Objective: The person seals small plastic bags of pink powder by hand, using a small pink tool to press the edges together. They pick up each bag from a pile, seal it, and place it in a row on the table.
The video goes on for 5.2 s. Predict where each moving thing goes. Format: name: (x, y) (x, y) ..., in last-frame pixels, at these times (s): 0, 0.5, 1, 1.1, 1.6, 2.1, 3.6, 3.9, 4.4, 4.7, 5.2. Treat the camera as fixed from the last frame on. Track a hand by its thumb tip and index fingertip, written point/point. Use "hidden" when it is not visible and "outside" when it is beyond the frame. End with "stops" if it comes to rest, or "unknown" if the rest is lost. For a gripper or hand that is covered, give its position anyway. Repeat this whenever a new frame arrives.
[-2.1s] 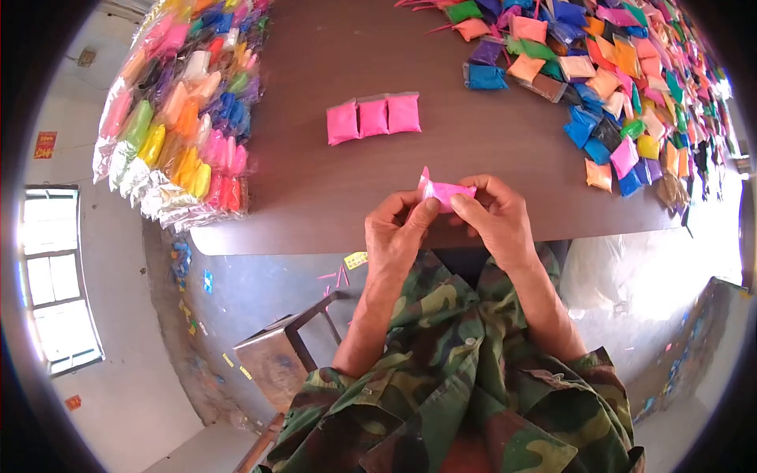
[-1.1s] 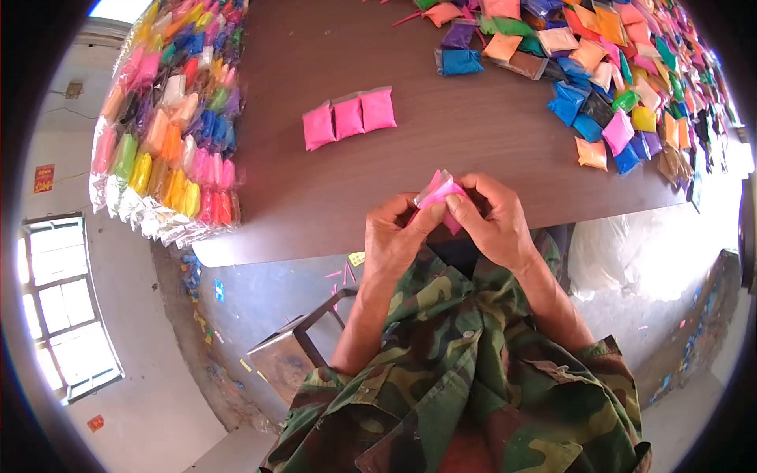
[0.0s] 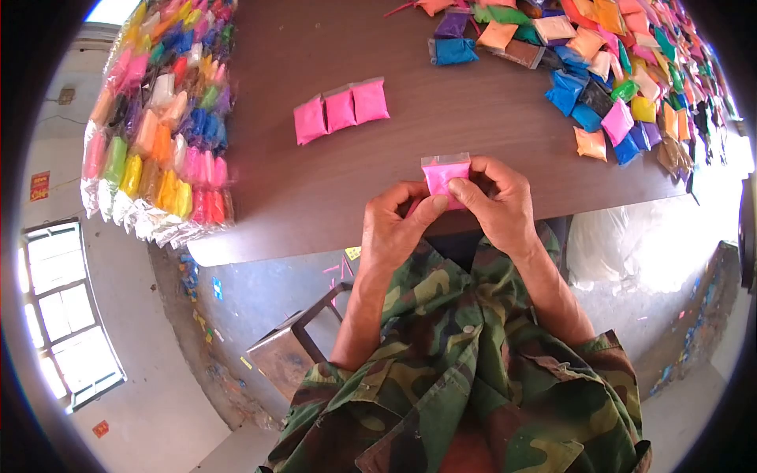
pink powder bag: (447, 179) (448, 176) (441, 170) (447, 170) (448, 172) (443, 185) (443, 191) (448, 186) (462, 186) (485, 181) (485, 170)
small pink plastic tool: (413, 208) (415, 206) (415, 206) (415, 206) (417, 209) (430, 164) (431, 163) (439, 166) hidden hidden hidden
left hand: (440, 195)/(434, 199) (442, 196)/(436, 195) (438, 196)/(433, 194) (441, 196)/(435, 193) (444, 195)/(438, 193) (434, 195)/(431, 194) (442, 187)/(437, 185) (449, 195)/(444, 193) (462, 200)/(455, 196) (471, 207)/(463, 199) (471, 193)/(468, 192)
right hand: (455, 181)/(450, 169) (453, 182)/(452, 167) (447, 186)/(445, 166) (451, 182)/(452, 165) (448, 182)/(449, 173) (447, 189)/(443, 182) (451, 177)/(446, 173) (460, 176)/(453, 170) (474, 200)/(469, 176) (496, 189)/(491, 169) (489, 190)/(494, 160)

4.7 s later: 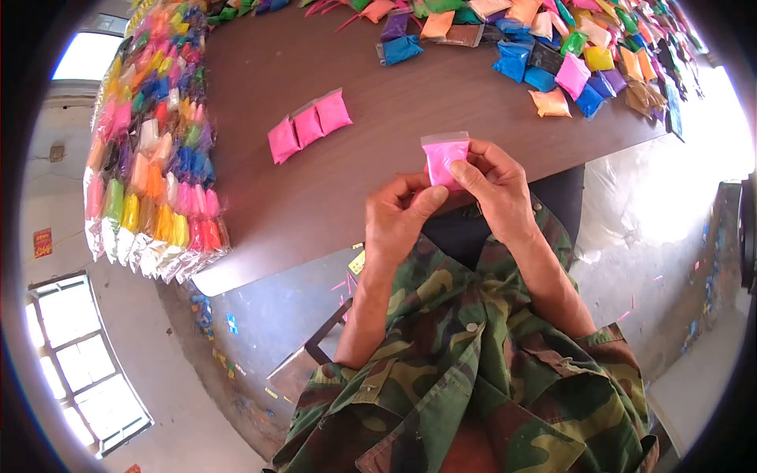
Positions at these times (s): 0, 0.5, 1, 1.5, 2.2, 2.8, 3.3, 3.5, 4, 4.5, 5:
pink powder bag: (446, 160) (444, 150) (457, 155) (457, 160) (453, 181) (453, 185) (453, 175) (445, 163) (463, 152) (463, 151) (470, 149)
small pink plastic tool: hidden hidden (433, 158) (432, 153) (431, 145) (431, 147) (429, 144) (416, 139) (443, 163) hidden hidden
left hand: (438, 187)/(432, 183) (434, 173)/(434, 174) (441, 177)/(436, 184) (447, 173)/(439, 179) (441, 164)/(435, 164) (443, 171)/(437, 170) (442, 165)/(436, 167) (426, 155)/(421, 156) (437, 168)/(434, 162) (442, 154)/(434, 156) (461, 147)/(452, 150)
right hand: (455, 163)/(449, 147) (450, 167)/(451, 138) (464, 166)/(458, 152) (464, 166)/(456, 160) (458, 169)/(452, 167) (458, 167)/(454, 168) (455, 174)/(453, 172) (459, 166)/(461, 152) (467, 174)/(473, 157) stops

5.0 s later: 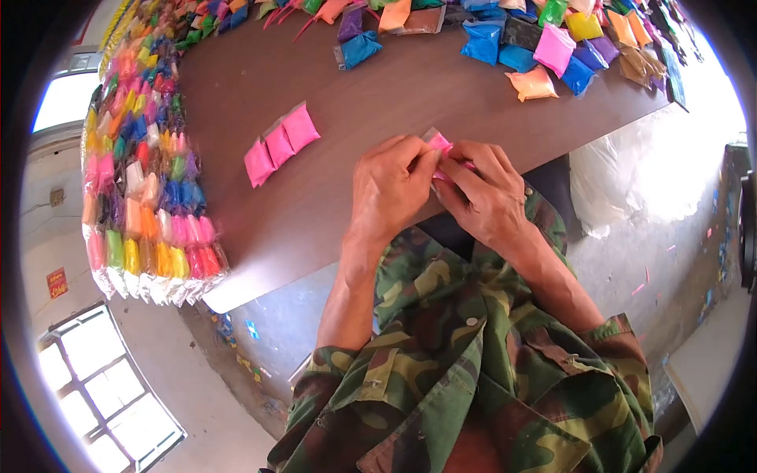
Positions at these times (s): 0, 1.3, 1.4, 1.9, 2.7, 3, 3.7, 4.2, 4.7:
pink powder bag: (440, 151) (452, 152) (449, 154) (434, 153) (430, 152) (432, 153) (429, 155) (423, 154) (423, 153)
small pink plastic tool: hidden (460, 151) (456, 153) (420, 125) (402, 138) (393, 130) (415, 167) (405, 155) (393, 148)
left hand: (431, 150)/(422, 154) (446, 147)/(436, 152) (444, 148)/(433, 154) (413, 126)/(401, 132) (399, 144)/(390, 154) (390, 137)/(380, 144) (410, 169)/(400, 177) (399, 159)/(389, 168) (387, 156)/(378, 165)
right hand: (441, 180)/(444, 165) (453, 179)/(454, 172) (452, 180)/(454, 173) (447, 178)/(450, 171) (439, 176)/(441, 172) (442, 173)/(440, 163) (436, 163)/(442, 152) stops

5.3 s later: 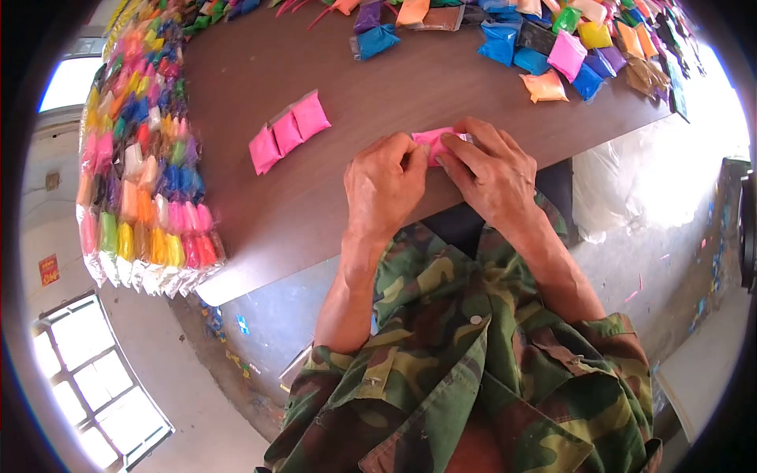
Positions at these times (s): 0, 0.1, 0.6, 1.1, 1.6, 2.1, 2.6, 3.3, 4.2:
pink powder bag: (435, 145) (436, 146) (435, 148) (435, 146) (434, 145) (433, 140) (438, 140) (437, 142) (419, 146)
small pink plastic tool: (427, 143) (416, 133) (418, 130) (424, 151) (402, 143) (412, 157) (410, 153) (403, 134) (402, 135)
left hand: (418, 144)/(407, 153) (407, 138)/(396, 147) (412, 137)/(401, 147) (416, 151)/(405, 159) (398, 151)/(387, 159) (405, 160)/(396, 162) (404, 162)/(394, 167) (397, 141)/(390, 150) (396, 145)/(389, 151)
right hand: (447, 155)/(451, 143) (446, 154)/(451, 144) (445, 156)/(450, 144) (445, 155)/(449, 143) (445, 157)/(449, 141) (446, 156)/(450, 133) (452, 160)/(455, 144) (454, 146)/(451, 137) (434, 180)/(430, 147)

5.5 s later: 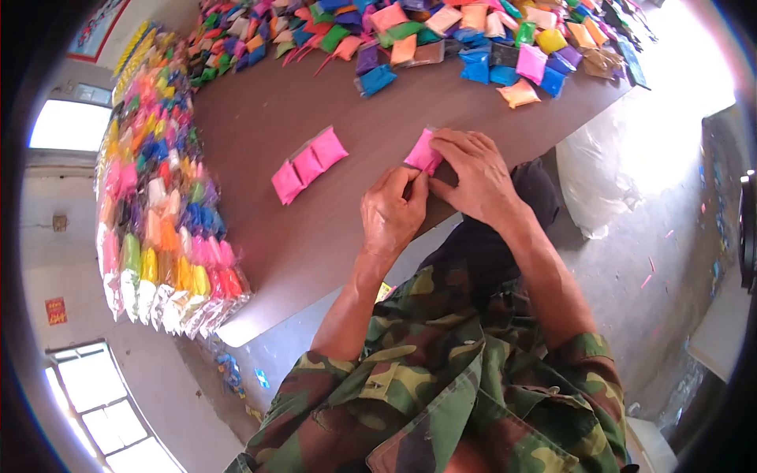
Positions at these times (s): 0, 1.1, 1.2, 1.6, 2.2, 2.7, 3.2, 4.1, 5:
pink powder bag: (425, 153) (424, 151) (425, 151) (426, 151) (433, 137) (322, 152) (304, 160) stops
small pink plastic tool: (426, 171) (422, 163) (413, 156) (393, 175) (365, 204) stops
magenta powder bag: (531, 63) (531, 63) (531, 63) (531, 63) (531, 63) (531, 63) (531, 63) (530, 64) (491, 53)
left hand: (422, 175)/(415, 176) (414, 166)/(408, 172) (410, 161)/(403, 166) (406, 154)/(398, 161) (359, 215)/(356, 218) (362, 213)/(358, 214) stops
right hand: (438, 178)/(438, 142) (437, 177)/(438, 145) (437, 177)/(437, 145) (438, 177)/(436, 145) (439, 158)/(439, 139) (336, 164)/(325, 152) (320, 168)/(308, 159) (530, 83)/(537, 65) (494, 62)/(489, 39)

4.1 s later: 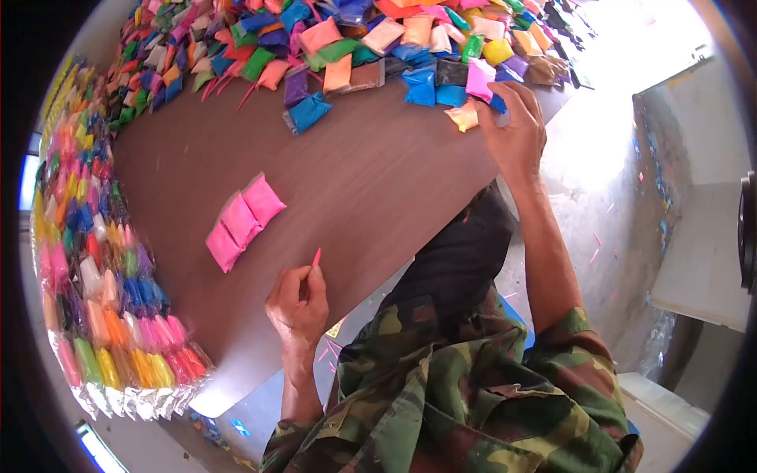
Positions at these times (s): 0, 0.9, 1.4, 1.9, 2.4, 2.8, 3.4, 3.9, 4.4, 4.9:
magenta powder bag: (480, 80) (446, 77) (291, 201) (292, 198) (494, 66) (484, 73) stops
right hand: (484, 105)/(492, 84) (456, 90)/(452, 64) (301, 210)/(293, 197) (304, 204)/(295, 194) (499, 83)/(504, 65) (491, 85)/(496, 70) (331, 63)/(328, 60) (299, 45)/(291, 32) (304, 46)/(301, 36) (293, 52)/(290, 39)

